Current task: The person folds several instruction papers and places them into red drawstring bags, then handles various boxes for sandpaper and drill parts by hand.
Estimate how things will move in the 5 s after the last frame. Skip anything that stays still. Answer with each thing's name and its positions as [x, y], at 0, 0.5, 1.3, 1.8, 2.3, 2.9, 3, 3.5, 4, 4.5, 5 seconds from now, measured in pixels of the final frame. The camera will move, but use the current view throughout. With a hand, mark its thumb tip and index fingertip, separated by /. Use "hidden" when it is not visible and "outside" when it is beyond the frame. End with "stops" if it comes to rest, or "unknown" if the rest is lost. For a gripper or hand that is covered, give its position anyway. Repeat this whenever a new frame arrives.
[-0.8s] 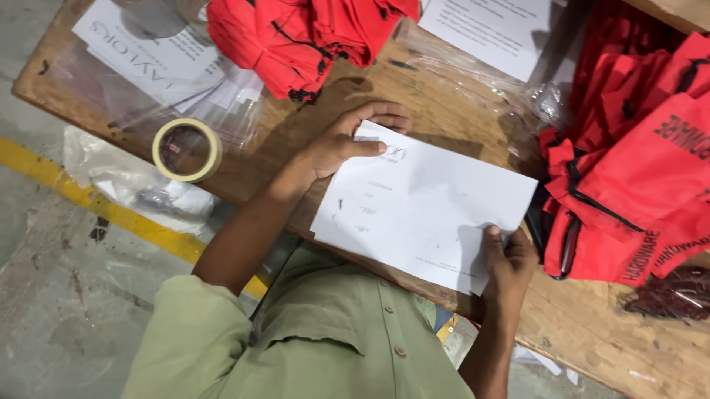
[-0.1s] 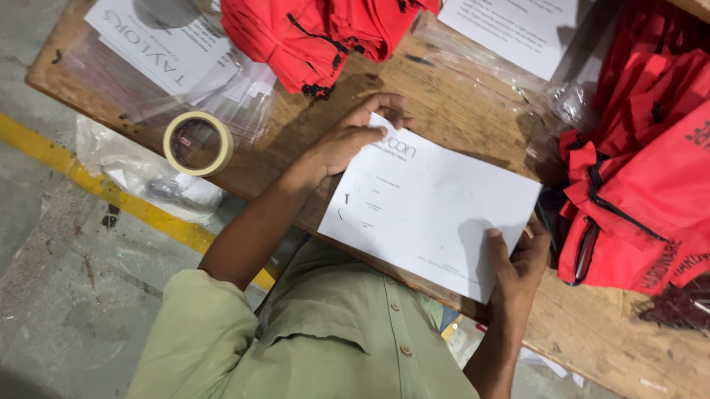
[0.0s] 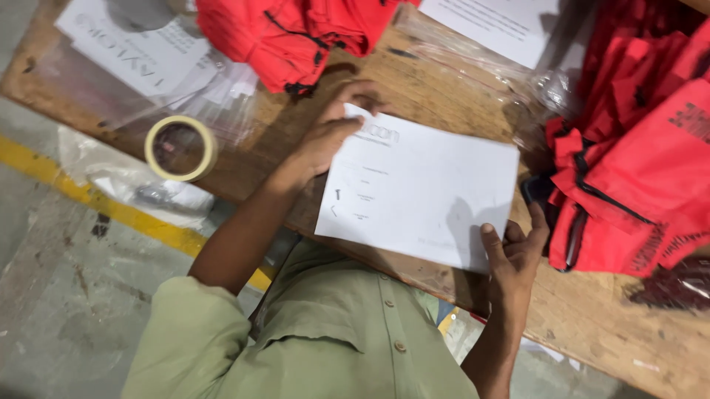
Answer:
white instruction papers: [417, 188] [404, 166] [392, 184] [393, 178] [393, 174] [384, 178] [385, 179] [385, 181] [399, 195] [409, 141] [396, 149]
left hand: [367, 125]/[377, 89] [343, 106]/[346, 66] [352, 117]/[362, 91] [354, 112]/[373, 102] [372, 114]/[377, 92] [367, 121]/[368, 89] [368, 122]/[368, 87] [366, 124]/[363, 91] [388, 132]/[392, 77] [407, 230]/[417, 191] [380, 220]/[379, 208]
right hand: [487, 227]/[524, 206] [463, 232]/[503, 199] [400, 245]/[392, 207] [387, 246]/[374, 208] [365, 254]/[373, 203] [381, 185]/[415, 144] [381, 173]/[418, 133] [391, 222]/[420, 188] [450, 219]/[454, 197] [449, 180]/[449, 160] [412, 199]/[404, 168]

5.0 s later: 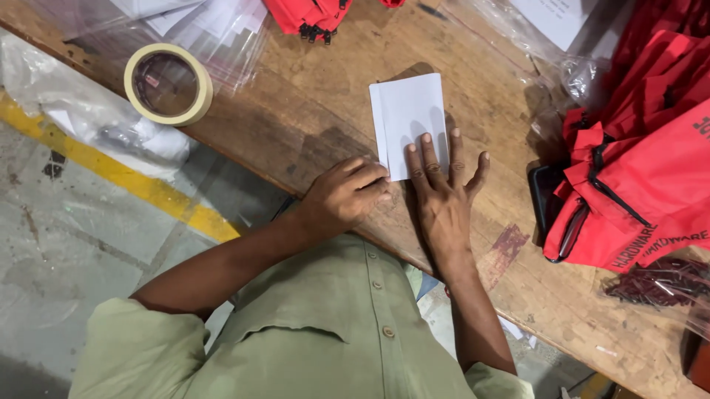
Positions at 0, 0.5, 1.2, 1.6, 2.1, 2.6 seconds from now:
white instruction papers: [409, 125] [406, 127] [411, 125] [402, 129] [399, 132] [399, 140]
left hand: [385, 198]/[386, 185] [386, 196]/[378, 188] [406, 191]/[396, 184] [417, 193]/[396, 184] [408, 199]/[392, 186] [418, 145]/[387, 131]
right hand: [415, 180]/[413, 146] [395, 187]/[394, 153] [445, 174]/[474, 137] [433, 205]/[441, 179] [430, 200]/[448, 178] [424, 201]/[444, 175]

